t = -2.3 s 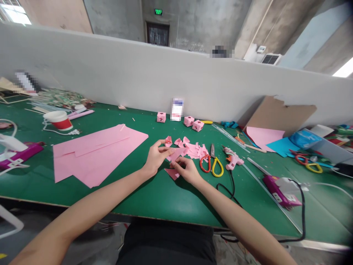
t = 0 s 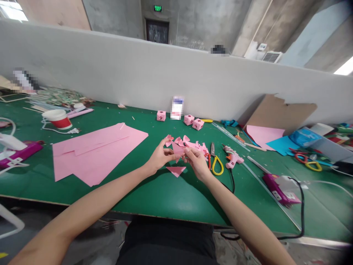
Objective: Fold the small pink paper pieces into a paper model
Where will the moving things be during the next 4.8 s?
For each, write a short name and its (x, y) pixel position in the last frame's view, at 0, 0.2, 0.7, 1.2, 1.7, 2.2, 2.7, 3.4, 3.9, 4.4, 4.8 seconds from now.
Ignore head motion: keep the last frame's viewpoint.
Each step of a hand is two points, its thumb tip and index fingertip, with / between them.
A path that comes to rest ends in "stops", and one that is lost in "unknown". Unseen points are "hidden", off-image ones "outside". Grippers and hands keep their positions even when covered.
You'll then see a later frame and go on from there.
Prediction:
left hand: (181, 155)/(173, 139) (181, 156)/(173, 140) (183, 161)/(174, 140) (178, 154)/(174, 141) (176, 149)/(171, 141) (177, 155)/(174, 140) (178, 155)/(174, 141) (176, 150)/(170, 137) (178, 152)/(172, 140) (175, 149)/(173, 142) (178, 153)/(176, 145)
right hand: (186, 149)/(183, 154) (185, 150)/(183, 154) (181, 154)/(182, 156) (183, 153)/(184, 149) (185, 158)/(176, 154) (184, 154)/(182, 151) (180, 156)/(180, 149) (185, 151)/(189, 147) (183, 153)/(182, 149) (179, 159)/(179, 157) (178, 159)/(182, 156)

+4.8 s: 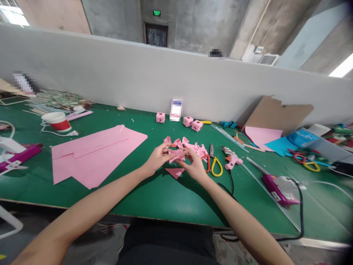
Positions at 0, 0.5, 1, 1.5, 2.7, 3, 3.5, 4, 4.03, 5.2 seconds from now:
right hand: (177, 160)/(181, 158) (180, 157)/(184, 156) (179, 156)/(182, 147) (182, 154)/(181, 153) (182, 153)/(183, 155) (179, 154)/(181, 156) (178, 155)/(178, 158) (178, 155)/(180, 159) (178, 155)/(180, 159) (181, 154)/(183, 158)

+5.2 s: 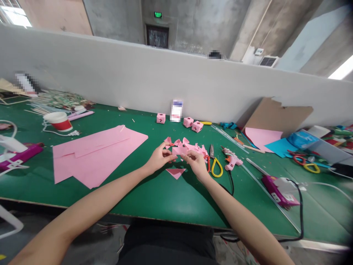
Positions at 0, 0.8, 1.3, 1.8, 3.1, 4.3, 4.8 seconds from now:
right hand: (181, 155)/(183, 159) (181, 158)/(182, 159) (180, 156)/(179, 156) (178, 158)/(182, 161) (181, 157)/(183, 160) (183, 153)/(182, 151) (182, 152)/(180, 153)

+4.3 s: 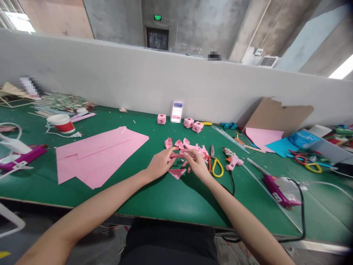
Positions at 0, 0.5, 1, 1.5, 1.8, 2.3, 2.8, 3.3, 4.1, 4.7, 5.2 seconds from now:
left hand: (175, 158)/(178, 150) (178, 155)/(174, 147) (177, 154)/(174, 147) (176, 152)/(173, 146) (176, 152)/(172, 144) (177, 154)/(172, 144) (176, 151)/(175, 150) (178, 152)/(175, 148) (179, 154)/(176, 149) stops
right hand: (184, 153)/(183, 152) (182, 153)/(181, 153) (183, 153)/(180, 154) (180, 156)/(178, 157) (181, 154)/(178, 157) (182, 154)/(180, 157) (182, 157)/(179, 155) (180, 161)/(178, 156) (179, 160)/(179, 160) (183, 156)/(184, 158) (181, 157)/(180, 158)

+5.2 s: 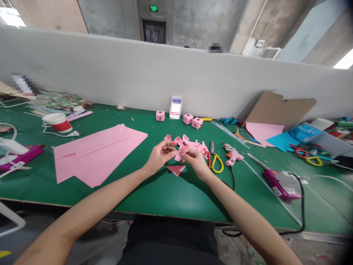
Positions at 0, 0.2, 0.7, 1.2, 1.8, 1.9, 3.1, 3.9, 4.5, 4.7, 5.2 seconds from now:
right hand: (180, 154)/(180, 154) (180, 155)/(179, 155) (180, 153)/(181, 154) (181, 152)/(184, 156) (183, 149)/(183, 154) (185, 149)/(183, 154) (177, 155)/(176, 158) (174, 160)/(176, 164) (180, 155)/(178, 156) (180, 157)/(179, 157) (189, 148)/(189, 150)

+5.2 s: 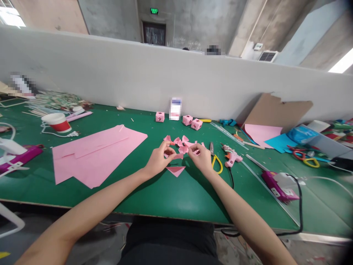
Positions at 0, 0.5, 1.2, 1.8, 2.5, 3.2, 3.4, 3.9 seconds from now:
small folded pink paper piece: (177, 156) (177, 157) (176, 155) (178, 153) (177, 152) (179, 148) (176, 150) (176, 151)
right hand: (189, 150)/(188, 151) (178, 158)/(178, 159) (183, 156)/(182, 157) (182, 156)/(181, 157) (181, 156)/(179, 155) (185, 149)/(183, 145) (181, 153)/(179, 149) (177, 158)/(177, 152)

